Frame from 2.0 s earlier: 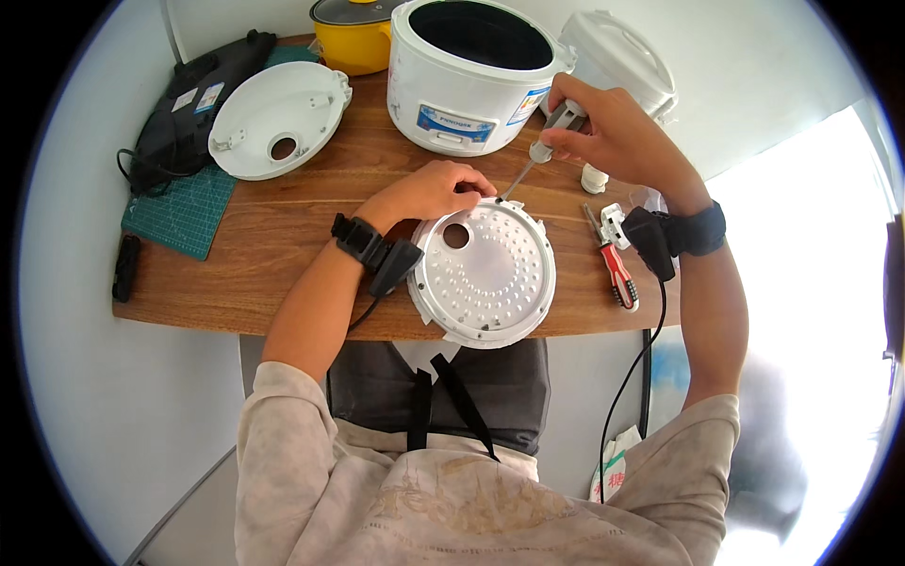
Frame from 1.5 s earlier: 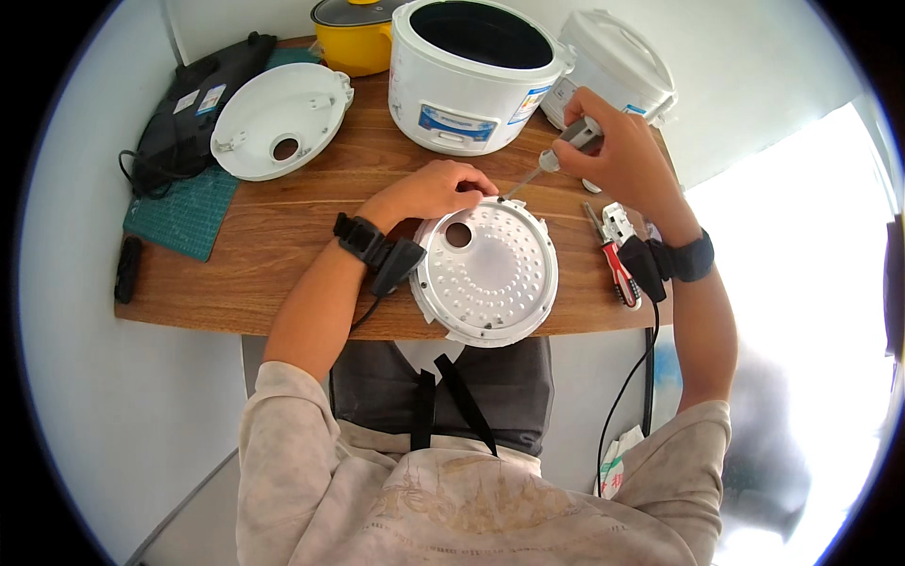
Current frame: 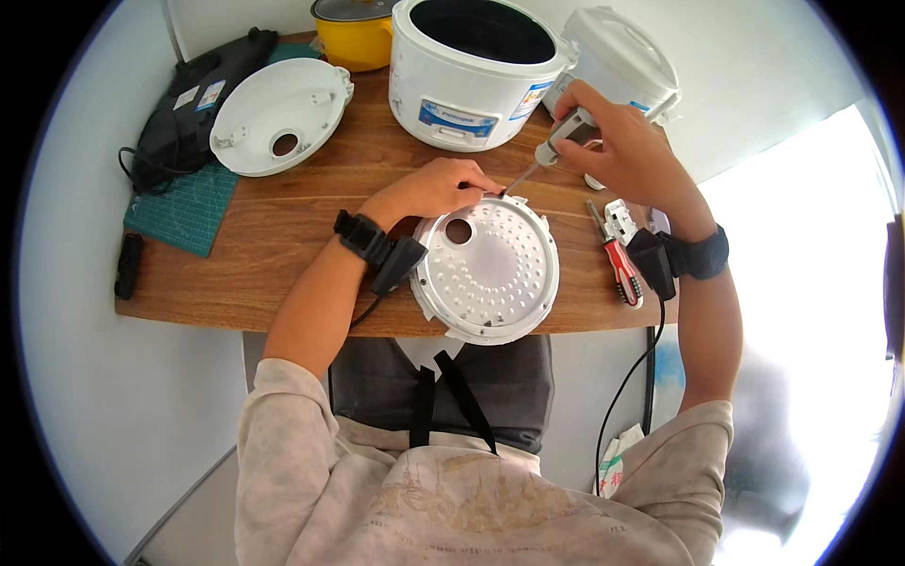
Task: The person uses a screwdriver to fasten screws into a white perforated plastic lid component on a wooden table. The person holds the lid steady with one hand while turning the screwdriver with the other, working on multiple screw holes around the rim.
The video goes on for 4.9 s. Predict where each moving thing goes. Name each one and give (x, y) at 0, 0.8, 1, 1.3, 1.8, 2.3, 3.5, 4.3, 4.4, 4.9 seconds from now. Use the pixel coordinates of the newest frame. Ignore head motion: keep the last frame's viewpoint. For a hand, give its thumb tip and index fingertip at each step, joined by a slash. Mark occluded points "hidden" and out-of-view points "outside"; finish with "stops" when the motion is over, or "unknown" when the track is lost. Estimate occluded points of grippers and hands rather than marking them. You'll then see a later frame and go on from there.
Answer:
grey and white screwdriver: (557, 141) (558, 138) (557, 136) (558, 135) (553, 136) (551, 138) (559, 146) (548, 144) (551, 144) (576, 153)
right hand: (560, 144)/(565, 118) (549, 126)/(569, 111) (556, 132)/(563, 109) (560, 136)/(564, 112) (539, 126)/(574, 117) (556, 136)/(553, 109) (544, 127)/(566, 131) (537, 130)/(563, 127) (535, 131)/(562, 127) (576, 146)/(588, 142)

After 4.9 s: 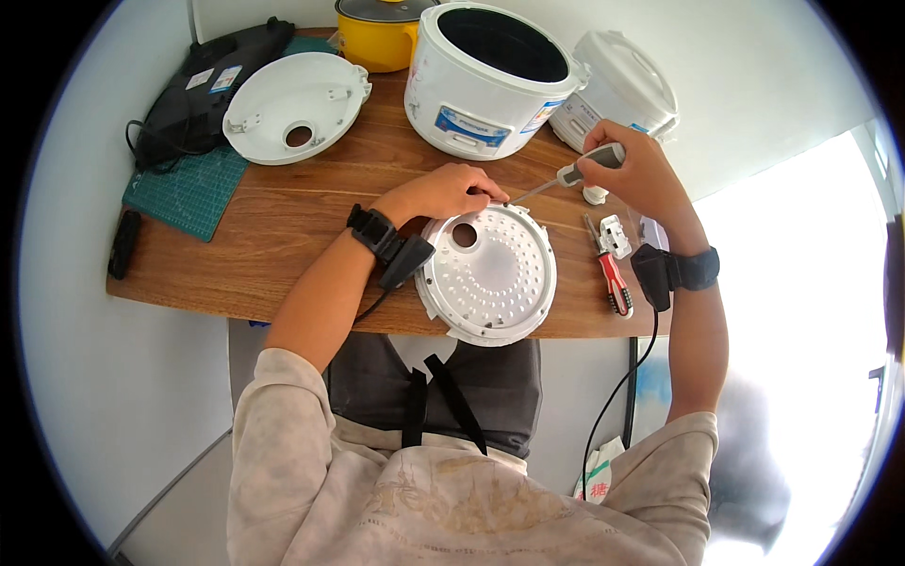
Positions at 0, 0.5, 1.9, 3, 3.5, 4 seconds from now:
grey and white screwdriver: (581, 168) (575, 165) (567, 160) (567, 157) (597, 181) (610, 279)
right hand: (582, 161)/(593, 159) (578, 165)/(586, 152) (569, 166)/(578, 139) (562, 159)/(584, 145) (598, 181)/(620, 174) (614, 279)/(625, 280)

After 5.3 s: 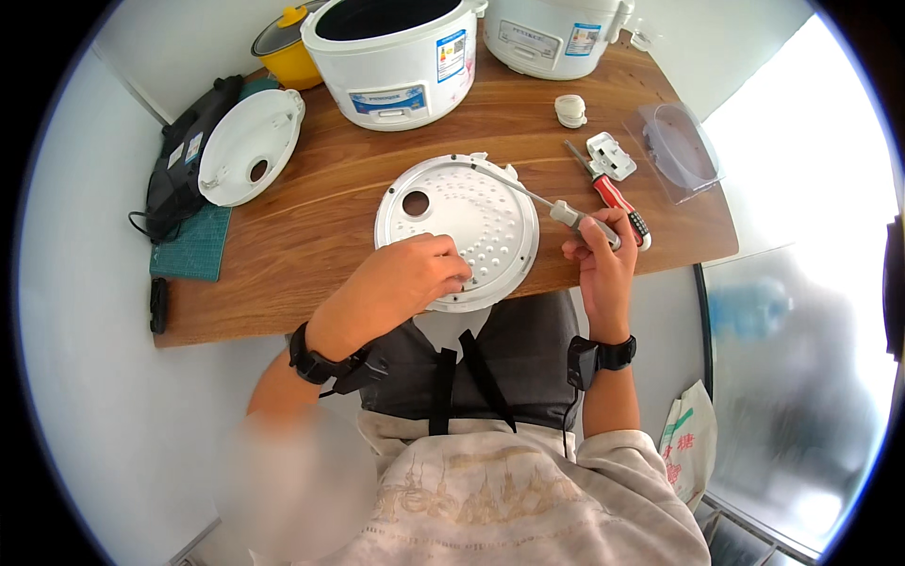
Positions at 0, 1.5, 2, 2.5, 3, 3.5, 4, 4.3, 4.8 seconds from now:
grey and white screwdriver: (578, 222) (589, 305) (600, 312) (603, 312) (602, 303) (604, 301) (606, 298) (629, 270) (659, 183)
small black screw: hidden (438, 307) (447, 303) (448, 299) (450, 287) (448, 285) (449, 279) (462, 256) (516, 186)
left hand: (459, 289)/(463, 279) (441, 329)/(419, 295) (446, 319)/(439, 304) (449, 310)/(444, 290) (455, 300)/(450, 281) (448, 289)/(448, 270) (449, 285)/(449, 269) (460, 269)/(458, 251) (498, 224)/(498, 174)
right hand: (588, 219)/(595, 218) (602, 308)/(619, 284) (607, 327)/(641, 292) (610, 324)/(645, 293) (608, 313)/(643, 285) (612, 310)/(643, 283) (611, 306)/(644, 279) (632, 283)/(675, 247) (683, 191)/(721, 141)

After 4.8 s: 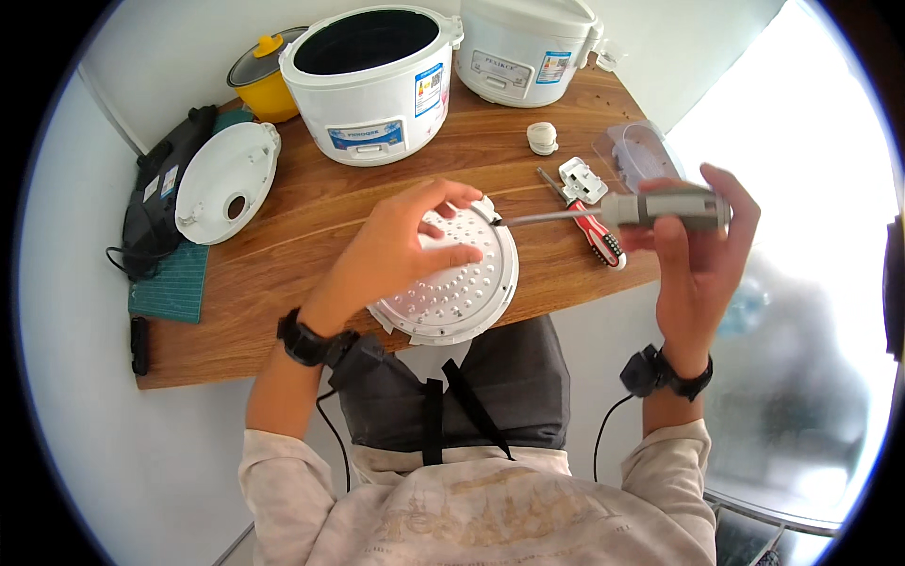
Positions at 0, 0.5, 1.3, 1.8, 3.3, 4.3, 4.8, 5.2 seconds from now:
grey and white screwdriver: (635, 209) (570, 155) (553, 163) (547, 164) (557, 188) (589, 174) (576, 167) (567, 156)
small black screw: (498, 222) (494, 205) (486, 216) (484, 214) (484, 214) (489, 196) stops
left hand: (478, 258)/(476, 208) (466, 257)/(474, 225) (441, 266)/(475, 232) (441, 270)/(480, 226) (450, 262)/(484, 224) (488, 208)/(489, 198) stops
right hand: (658, 215)/(691, 164) (574, 153)/(583, 109) (559, 158)/(564, 114) (555, 162)/(557, 116) (568, 201)/(567, 152) (610, 181)/(633, 130) (590, 169)/(615, 110) (581, 155)/(598, 89)

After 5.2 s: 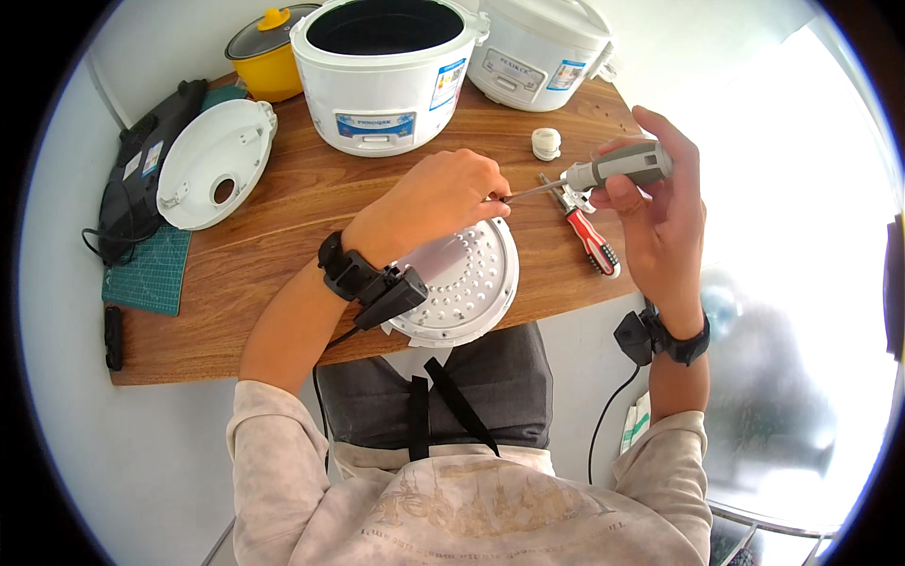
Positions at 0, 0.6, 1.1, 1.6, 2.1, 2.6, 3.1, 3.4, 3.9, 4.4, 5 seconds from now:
grey and white screwdriver: (595, 173) (584, 167) (587, 168) (576, 175) (576, 174) (576, 172) (565, 172) (562, 173) (554, 173) (548, 164) (542, 163)
small black screw: (503, 198) (500, 211) (500, 213) (498, 218) stops
left hand: (502, 212)/(496, 199) (483, 231)/(493, 206) (489, 223)/(492, 211) (492, 226)/(488, 218) (492, 226)/(496, 212) (480, 230)/(490, 215) (478, 228)/(489, 220) (479, 227)/(491, 219) stops
right hand: (610, 174)/(632, 113) (594, 163)/(605, 115) (600, 163)/(612, 122) (591, 176)/(595, 122) (592, 176)/(595, 118) (592, 174)/(589, 119) (580, 174)/(575, 121) (576, 175)/(572, 120) (564, 174)/(561, 117) (563, 168)/(550, 98) (555, 150)/(542, 116)

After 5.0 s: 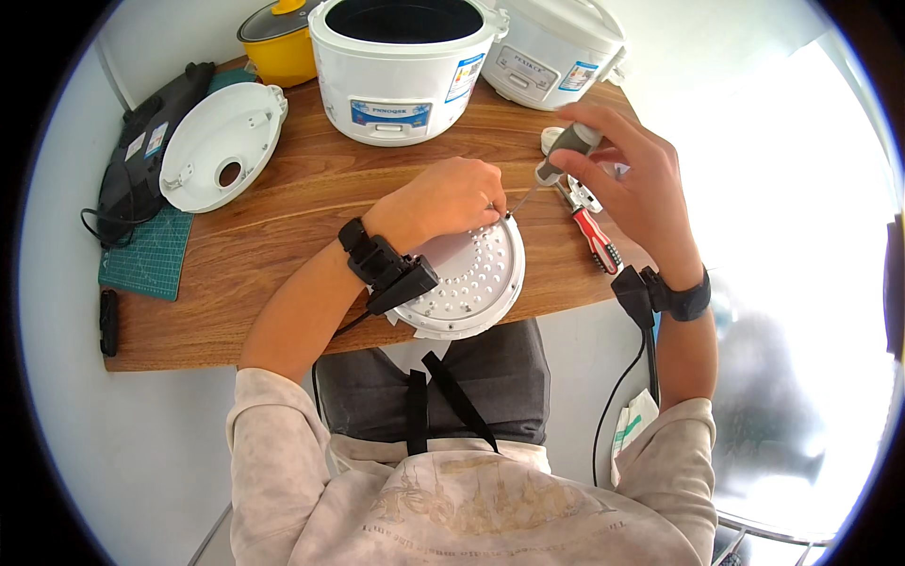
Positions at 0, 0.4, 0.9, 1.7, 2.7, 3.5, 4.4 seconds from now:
left hand: (492, 218)/(495, 214) (493, 219)/(496, 214) (494, 219)/(495, 214) (494, 220)/(495, 215) (493, 220)/(493, 216) (459, 259)/(493, 219) (464, 254)/(500, 215)
right hand: (571, 149)/(560, 115) (565, 127)/(573, 106) (566, 141)/(573, 119) (556, 138)/(586, 123) (575, 128)/(599, 126) (564, 169)/(576, 148) (560, 151)/(552, 125)

